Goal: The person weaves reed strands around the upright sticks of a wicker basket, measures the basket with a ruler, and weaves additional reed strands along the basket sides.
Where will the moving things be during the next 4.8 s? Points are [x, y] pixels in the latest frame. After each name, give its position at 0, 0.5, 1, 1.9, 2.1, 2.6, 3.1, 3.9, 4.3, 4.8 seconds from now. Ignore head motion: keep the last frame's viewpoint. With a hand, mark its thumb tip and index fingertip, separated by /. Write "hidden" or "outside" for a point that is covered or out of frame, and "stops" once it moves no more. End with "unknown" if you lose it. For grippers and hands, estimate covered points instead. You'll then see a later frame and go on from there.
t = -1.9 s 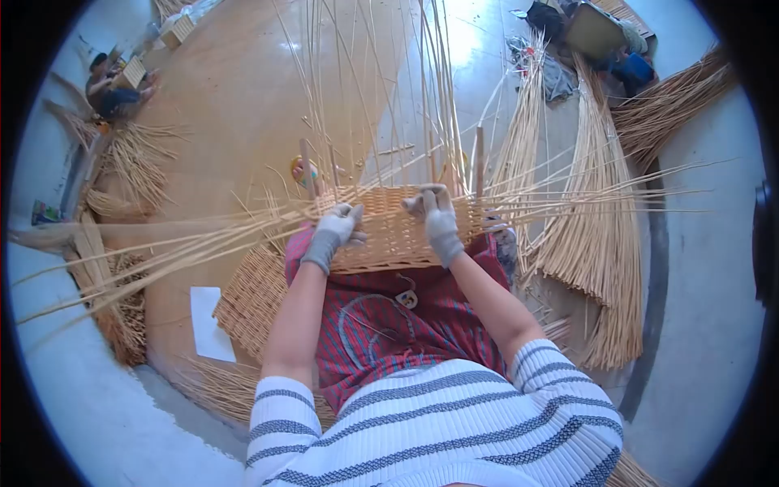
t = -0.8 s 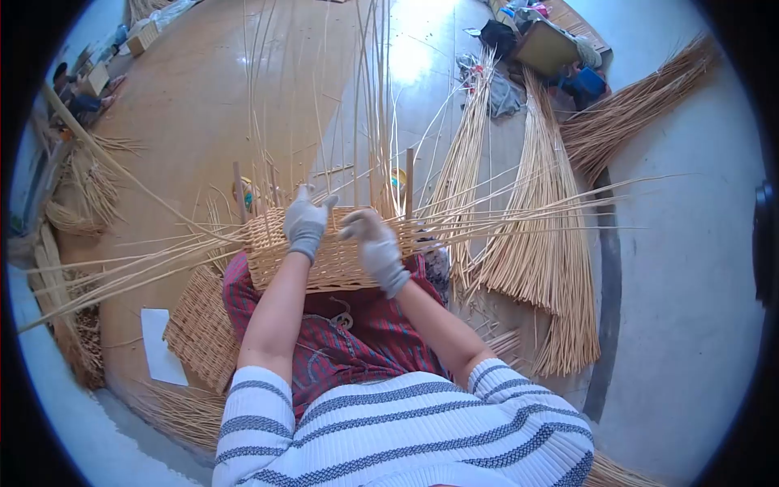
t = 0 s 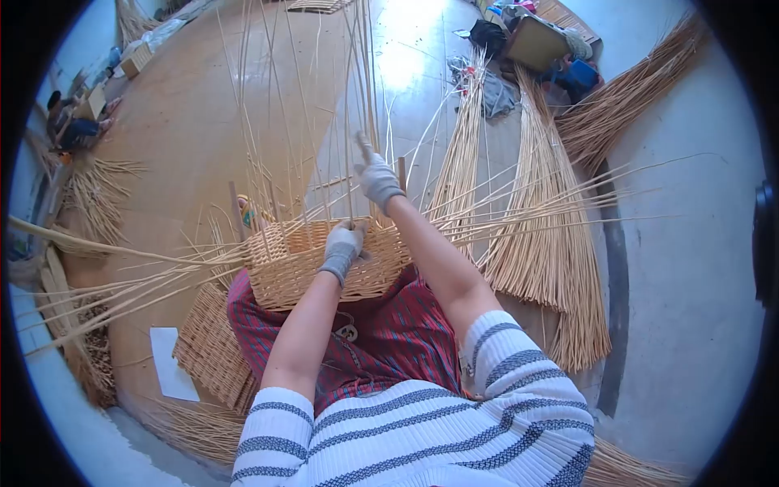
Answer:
left hand: [361, 218]/[357, 228] [299, 261]/[292, 255] [233, 274]/[230, 267] [267, 263]/[259, 253] [264, 258]/[256, 247] [255, 269]/[249, 262] [298, 240]/[298, 249] [341, 232]/[333, 227] [357, 205]/[343, 195] [391, 228]/[382, 223]
right hand: [363, 166]/[361, 150] [384, 242]/[390, 219] [225, 344]/[206, 341] [259, 218]/[265, 212] [256, 183]/[257, 180] [345, 233]/[343, 232] [319, 186]/[320, 166] [349, 176]/[353, 159] [434, 222]/[431, 223] [456, 197]/[457, 192]

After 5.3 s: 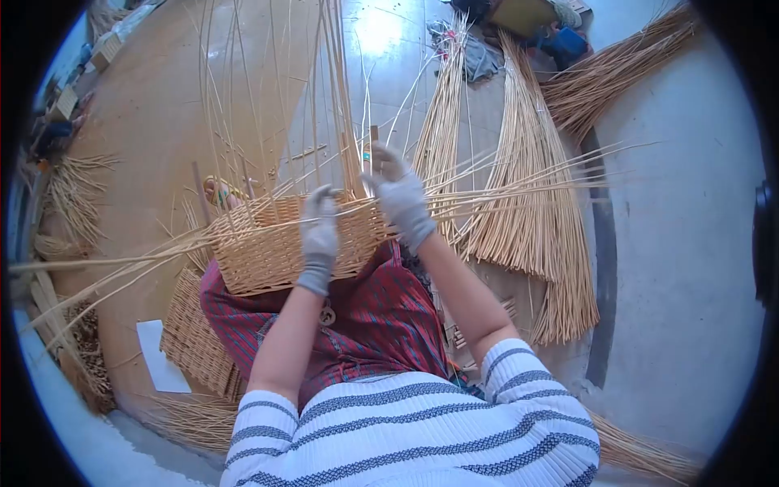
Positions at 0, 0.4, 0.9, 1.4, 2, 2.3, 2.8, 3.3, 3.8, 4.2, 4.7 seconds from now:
left hand: [332, 200]/[336, 190] [390, 125]/[370, 108] [202, 245]/[194, 248] [234, 266]/[216, 245] [240, 269]/[216, 253] [241, 268]/[218, 256] [252, 227]/[254, 214] [259, 214]/[259, 229] [289, 208]/[283, 212] [363, 205]/[357, 161] [390, 224]/[379, 182]
right hand: [363, 178]/[364, 163] [368, 186]/[384, 185] [270, 234]/[267, 218] [224, 188]/[272, 198] [193, 188]/[212, 194] [245, 188]/[241, 197] [260, 193]/[260, 183] [280, 222]/[277, 215] [290, 149]/[283, 122] [452, 153]/[461, 145] [460, 155]/[462, 154]

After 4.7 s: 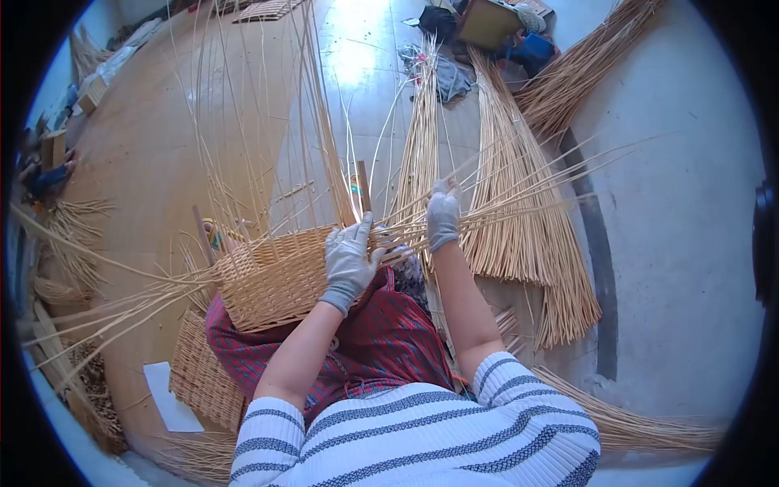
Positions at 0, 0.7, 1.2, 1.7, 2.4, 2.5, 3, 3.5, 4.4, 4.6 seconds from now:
left hand: [381, 251]/[366, 213] [373, 246]/[365, 213] [310, 210]/[303, 202] [271, 226]/[273, 216] [335, 229]/[329, 238] [339, 238]/[334, 242] [218, 278]/[206, 278] [227, 295]/[221, 286] [231, 281]/[227, 265] [234, 274]/[224, 265]
right hand: [439, 177]/[442, 176] [413, 190]/[410, 191] [351, 227]/[364, 215] [351, 203]/[365, 188] [381, 229]/[389, 212] [358, 239]/[372, 214] [239, 348]/[236, 343] [185, 331]/[177, 314] [273, 253]/[268, 258] [210, 227]/[210, 209]

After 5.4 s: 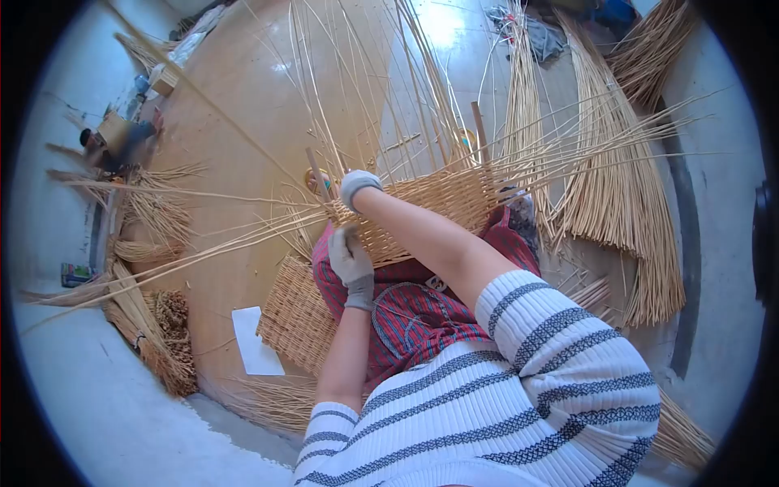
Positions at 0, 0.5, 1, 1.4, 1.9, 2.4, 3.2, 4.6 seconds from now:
left hand: [348, 236]/[345, 225] [371, 188]/[361, 183] [385, 184]/[363, 172] [440, 189]/[437, 163] [444, 190]/[435, 176] [338, 219]/[322, 216] [363, 199]/[354, 196] [455, 204]/[444, 168]
right hand: [336, 187]/[347, 185] [421, 178]/[420, 178] [439, 162]/[442, 143] [495, 140]/[497, 132] [487, 158]/[486, 143] [308, 232]/[301, 216] [393, 153]/[391, 139] [503, 148]/[498, 125]

